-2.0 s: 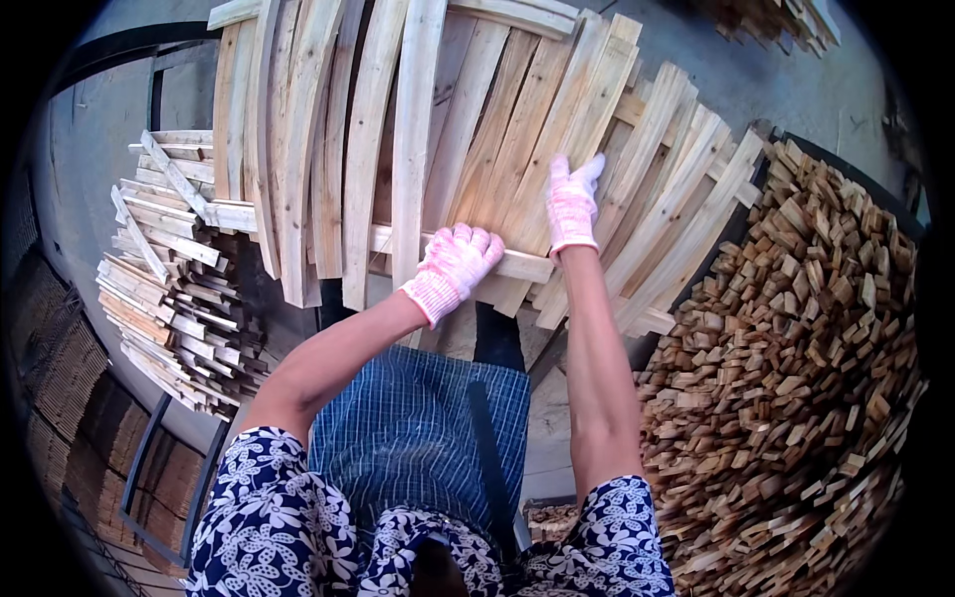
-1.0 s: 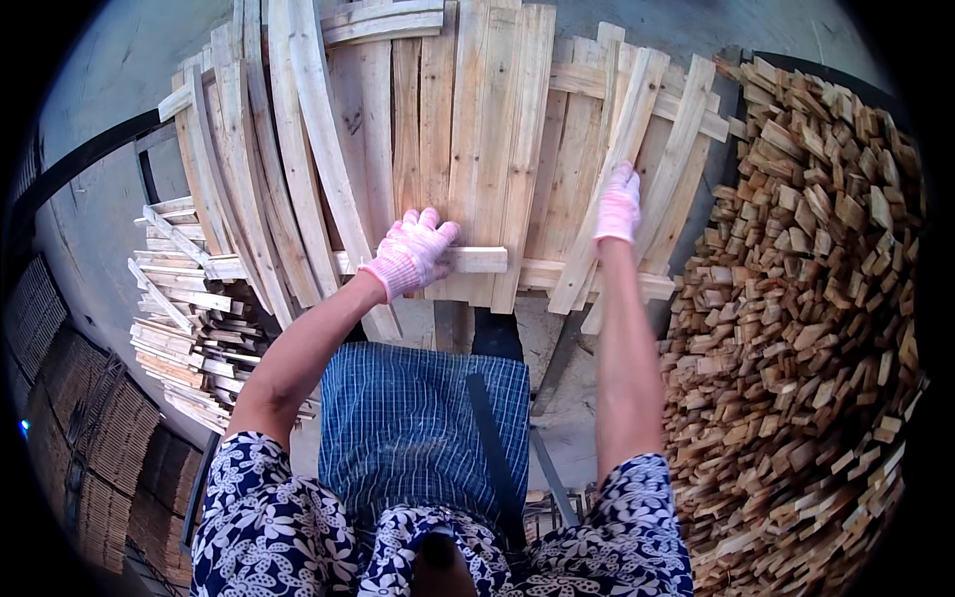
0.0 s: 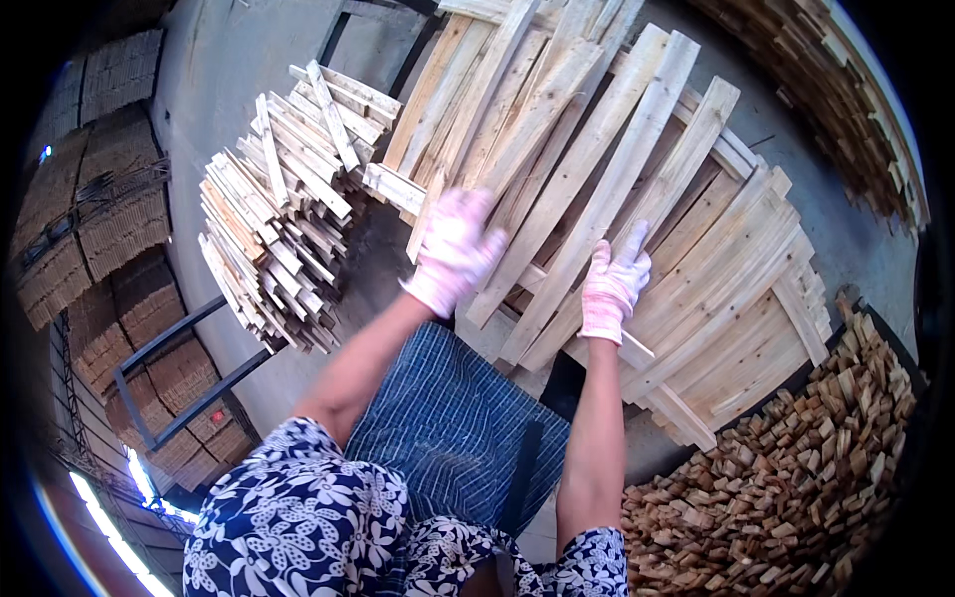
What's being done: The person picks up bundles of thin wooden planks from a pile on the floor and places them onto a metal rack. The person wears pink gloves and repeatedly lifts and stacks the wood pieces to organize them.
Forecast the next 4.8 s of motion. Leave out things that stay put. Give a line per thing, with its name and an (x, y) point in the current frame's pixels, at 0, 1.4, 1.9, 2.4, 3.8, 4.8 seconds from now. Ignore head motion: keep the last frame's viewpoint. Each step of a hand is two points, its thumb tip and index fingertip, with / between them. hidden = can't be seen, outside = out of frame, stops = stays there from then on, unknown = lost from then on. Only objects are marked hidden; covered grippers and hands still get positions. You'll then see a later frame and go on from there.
small bunch of pale planks: (485, 97) (424, 98) (472, 132) (466, 81) (729, 346) (742, 349)
left hand: (501, 235)/(488, 196) (442, 136)/(419, 107) (482, 191)/(459, 155) (477, 151)/(446, 125) (681, 371)/(683, 332) (670, 356)/(678, 325)
right hand: (602, 246)/(649, 226) (527, 133)/(589, 115) (532, 155)/(581, 130) (542, 187)/(591, 158) (706, 343)/(729, 328) (731, 321)/(764, 313)

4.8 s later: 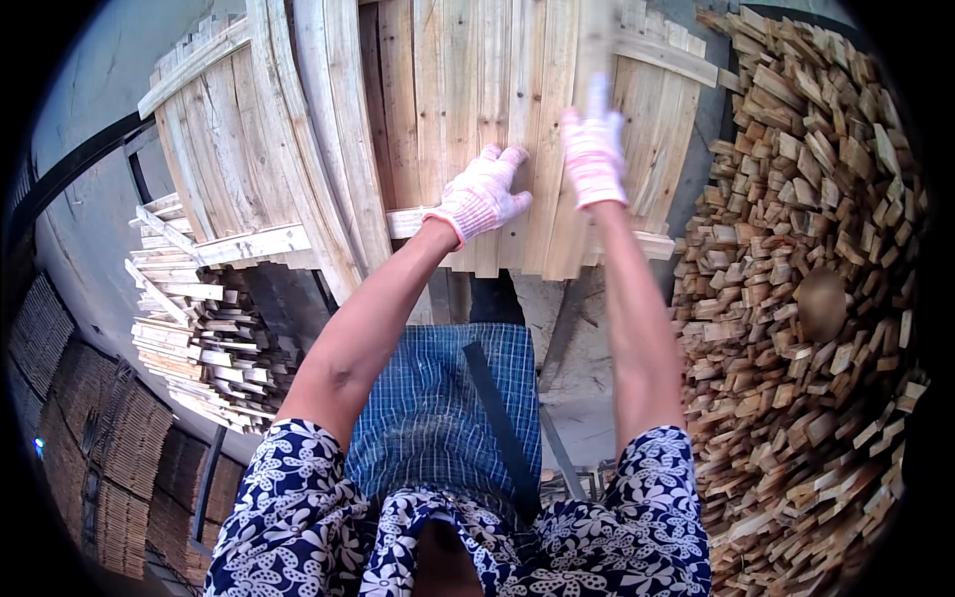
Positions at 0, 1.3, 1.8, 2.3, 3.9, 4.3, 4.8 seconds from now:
small bunch of pale planks: (575, 127) (542, 144) hidden hidden hidden hidden hidden
bundle of thin wooden planks: hidden (193, 236) (193, 236) (199, 241) (247, 261) (262, 180) (309, 148)
left hand: (523, 195)/(514, 159) (530, 206)/(526, 156) (206, 301)/(204, 291) (180, 288)/(172, 291) (213, 307)/(223, 299) (220, 341)/(232, 285) (226, 247)/(217, 223)
right hand: (570, 112)/(606, 78) (658, 163)/(677, 143) (220, 293)/(231, 268) (130, 244)/(128, 220) (190, 305)/(202, 276) (207, 326)/(229, 254) (237, 245)/(254, 212)

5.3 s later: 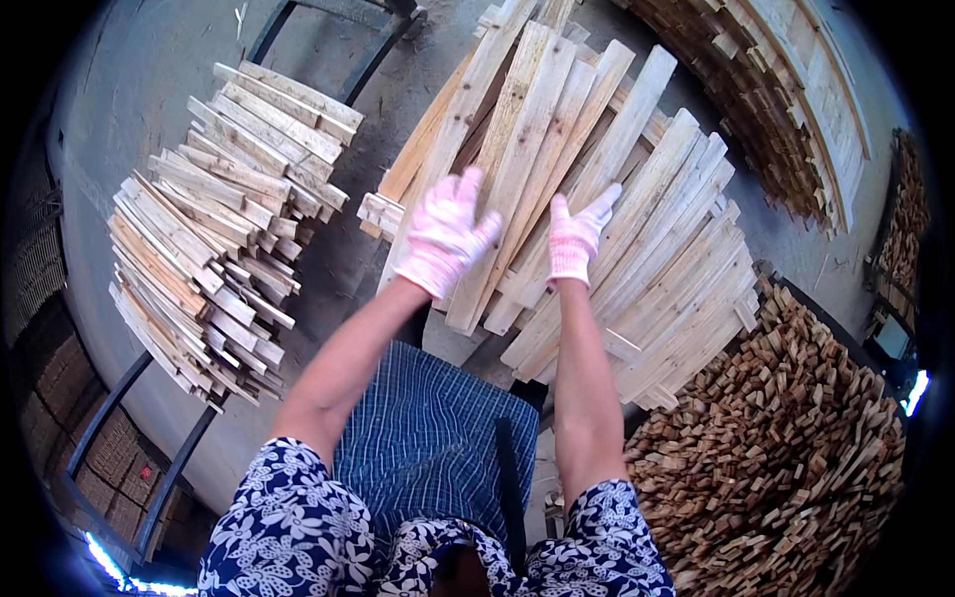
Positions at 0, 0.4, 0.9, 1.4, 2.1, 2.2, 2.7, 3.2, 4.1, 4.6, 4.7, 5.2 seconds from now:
bundle of thin wooden planks: (537, 179) (533, 187) (506, 160) (545, 174) (549, 153) (547, 157) (542, 169) (552, 175) (705, 347) (704, 333) (704, 333) hidden
left hand: (495, 221)/(466, 164) (486, 215)/(462, 162) (487, 213)/(456, 160) (542, 213)/(508, 164) (512, 166)/(470, 116) (509, 170)/(477, 117) (516, 169)/(470, 126) (551, 203)/(497, 149) (688, 380)/(689, 346) (665, 351)/(667, 332) (672, 368)/(674, 343) (349, 282)/(340, 272)
right hand: (561, 201)/(620, 191) (543, 247)/(595, 226) (670, 389)/(702, 382) (664, 348)/(687, 339) (546, 217)/(589, 194) (545, 220)/(586, 197) (560, 196)/(604, 183) (579, 189)/(592, 180) (709, 354)/(709, 347) (707, 348)/(712, 337) (709, 345)/(718, 340) (602, 283)/(609, 246)

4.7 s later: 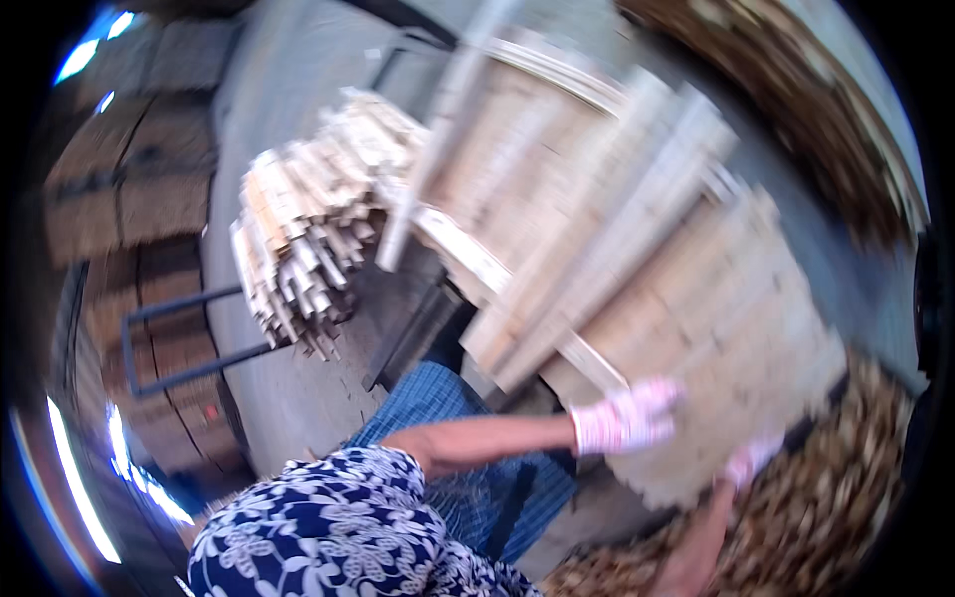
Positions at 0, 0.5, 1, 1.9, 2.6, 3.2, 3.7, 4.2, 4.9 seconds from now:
bundle of narrow wooden slats: hidden (336, 136) (357, 148) (358, 143) (355, 151) (307, 192) (413, 142) (690, 433) (769, 451)
left hand: (659, 420)/(671, 388) (368, 254)/(370, 250) (418, 215)/(425, 223) (376, 164)/(378, 170) (379, 164)/(376, 182) (353, 253)/(362, 252) (445, 235)/(445, 190) (467, 217)/(455, 183) (433, 184)/(429, 161)
right hand: (759, 433)/(775, 430) (527, 256)/(539, 218) (392, 161)/(407, 151) (399, 173)/(417, 150) (383, 182)/(396, 184) (332, 221)/(366, 202) (452, 190)/(511, 180) (617, 449)/(680, 471) (716, 465)/(743, 466)

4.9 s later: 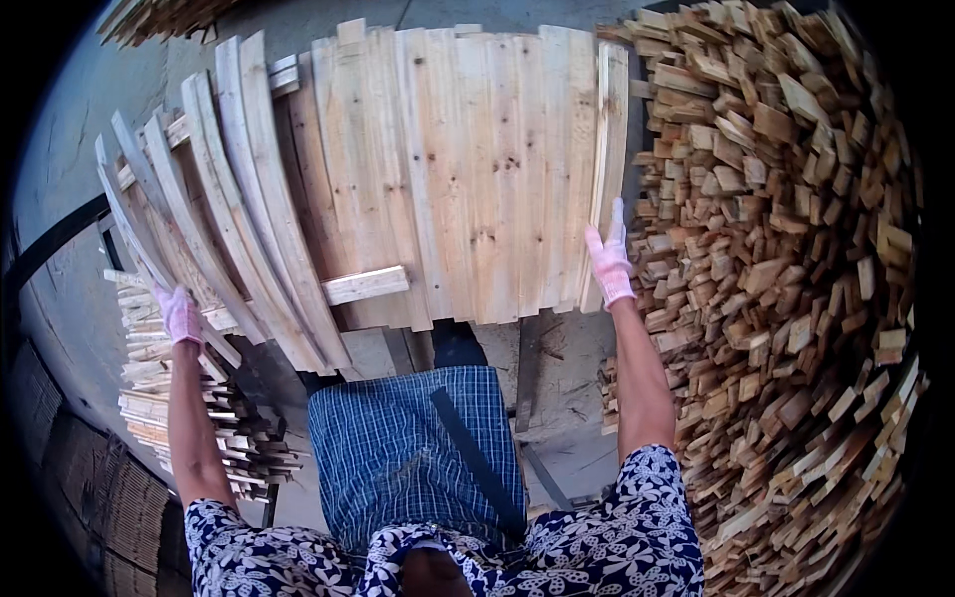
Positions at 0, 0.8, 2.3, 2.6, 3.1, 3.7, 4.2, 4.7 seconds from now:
bundle of narrow wooden slats: (607, 172) (299, 171) hidden hidden hidden hidden hidden hidden
flat wooden plank: hidden hidden (336, 174) (372, 145) (428, 94) (434, 81) (443, 73) (452, 66)
pair of wooden slats: hidden hidden (231, 214) (222, 215) (227, 215) (419, 385) (453, 340) (430, 376)
left hand: (183, 289)/(170, 277) (182, 225)/(161, 221) (249, 228)/(205, 209) (234, 218)/(207, 219) (248, 205)/(213, 213) (421, 381)/(435, 376) (450, 341)/(464, 329) (439, 375)/(448, 350)
right hand: (589, 227)/(619, 203) (322, 301)/(332, 244) (294, 240)/(298, 188) (415, 215)/(363, 179) (434, 91)/(394, 89) (459, 89)/(417, 76) (619, 179)/(611, 188) (510, 308)/(510, 267)

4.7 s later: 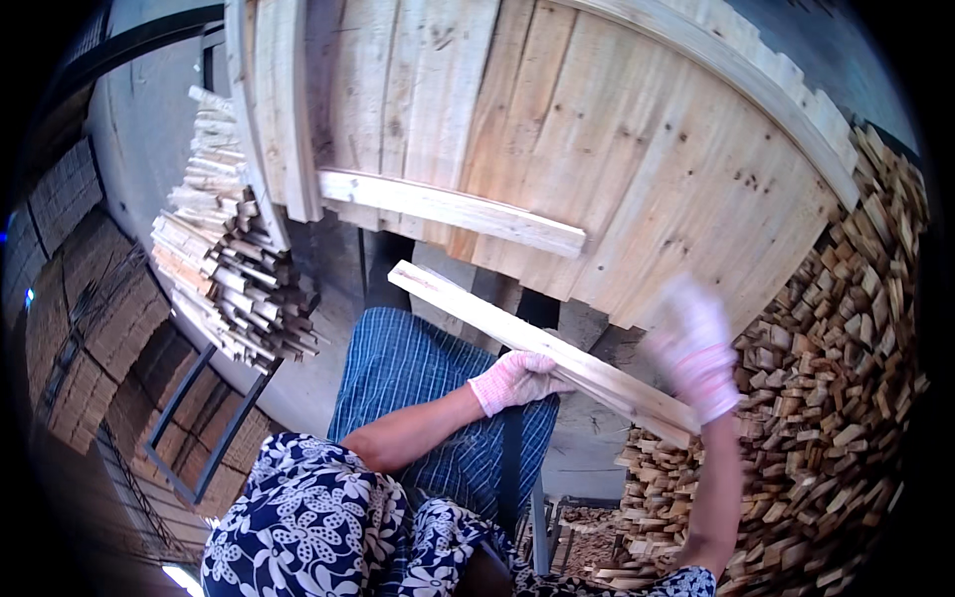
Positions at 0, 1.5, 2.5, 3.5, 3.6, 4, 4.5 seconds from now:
long knotty plank: (243, 119) (249, 96) (197, 325) hidden hidden hidden hidden
pair of wooden slats: (540, 355) (608, 266) hidden hidden hidden hidden (631, 272)
large bundle of wooden planks: hidden hidden (204, 294) (196, 285) (200, 286) (216, 276) (196, 235)
left hand: (552, 361)/(570, 337) (289, 205)/(288, 209) (254, 327)/(251, 335) (221, 291)/(239, 295) (227, 292)/(250, 294) (244, 293)/(264, 291) (233, 302)/(248, 282)
right hand: (666, 338)/(686, 297) (582, 284)/(564, 247) (292, 172)/(289, 142) (204, 288)/(211, 255) (208, 287)/(214, 254) (220, 290)/(228, 248) (192, 289)/(218, 233)

